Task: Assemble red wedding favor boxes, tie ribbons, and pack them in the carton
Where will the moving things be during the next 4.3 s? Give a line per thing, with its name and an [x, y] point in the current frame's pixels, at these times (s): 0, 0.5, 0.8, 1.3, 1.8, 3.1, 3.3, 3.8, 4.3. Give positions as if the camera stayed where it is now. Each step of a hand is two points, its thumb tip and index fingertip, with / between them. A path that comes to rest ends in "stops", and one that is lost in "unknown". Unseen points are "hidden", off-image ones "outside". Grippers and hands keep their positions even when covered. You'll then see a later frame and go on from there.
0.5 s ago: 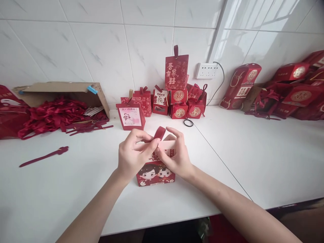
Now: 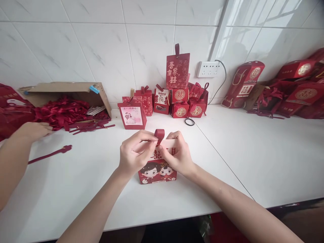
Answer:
red favor box with cartoon couple: [157, 164] [161, 165] [160, 165] [160, 166] [160, 166] [163, 160] [169, 148] [166, 132] [164, 134]
left hand: [154, 141]/[158, 141] [153, 145]/[162, 135] [157, 142]/[155, 139] [154, 146]/[163, 135] [155, 145]/[162, 134] [155, 135]/[156, 136] [160, 140]/[159, 132] [162, 147]/[146, 127] [150, 131]/[152, 130]
right hand: [159, 147]/[169, 145] [163, 146]/[165, 141] [162, 146]/[164, 144] [165, 145]/[166, 143] [164, 143]/[164, 144] [169, 132]/[168, 131] [180, 123]/[180, 122] [188, 117]/[181, 117] [172, 124]/[162, 132]

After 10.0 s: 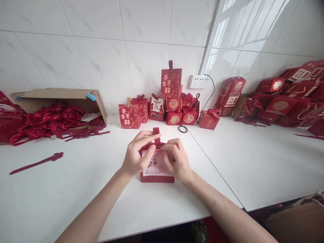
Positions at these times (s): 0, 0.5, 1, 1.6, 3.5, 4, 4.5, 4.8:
red favor box with pink bride-and-groom picture: [157, 163] [158, 164] [160, 165] [159, 162] [171, 144] [165, 143] [179, 147] [180, 148]
left hand: [154, 144]/[163, 137] [156, 145]/[163, 133] [157, 145]/[163, 144] [156, 147]/[164, 143] [156, 142]/[160, 138] [149, 137]/[154, 138] [160, 169]/[157, 136] [158, 168]/[160, 138]

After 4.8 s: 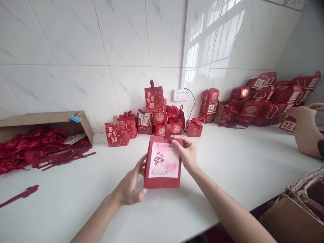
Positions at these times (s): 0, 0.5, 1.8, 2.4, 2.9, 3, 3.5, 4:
red favor box with pink bride-and-groom picture: [164, 163] [164, 164] [162, 161] [160, 164] [145, 156] [145, 157] [153, 159] [157, 157]
left hand: [146, 187]/[146, 154] [145, 189]/[147, 155] [144, 173]/[144, 156] [153, 179]/[144, 157] [129, 155]/[134, 153] [127, 155]/[132, 155] [125, 163]/[135, 155] [145, 172]/[141, 154]
right hand: [172, 141]/[174, 145] [172, 141]/[175, 148] [171, 141]/[173, 148] [166, 142]/[167, 150] [162, 151]/[164, 158] [164, 150]/[164, 159] [173, 145]/[174, 152] [175, 141]/[175, 146]

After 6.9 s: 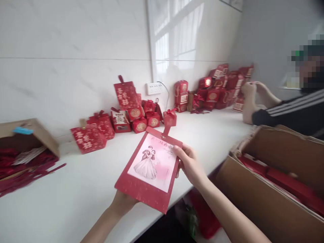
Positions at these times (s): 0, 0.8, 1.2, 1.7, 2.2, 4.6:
red favor box with pink bride-and-groom picture: [151, 169] outside outside outside outside hidden
left hand: [148, 181]/[147, 169] [247, 167]/[246, 168] [252, 168]/[251, 163] outside outside/[320, 201] [145, 175]/[151, 173]
right hand: [172, 147]/[168, 152] outside outside unknown

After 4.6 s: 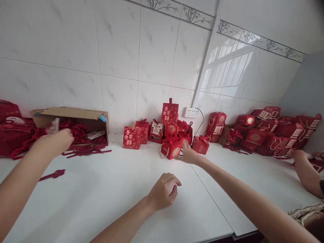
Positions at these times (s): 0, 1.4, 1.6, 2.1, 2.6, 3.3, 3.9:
left hand: [175, 187]/[181, 188] [153, 161]/[147, 155] [157, 165]/[152, 162] [151, 159]/[151, 162] [150, 159]/[149, 164] [149, 162]/[155, 161] [156, 162]/[155, 161]

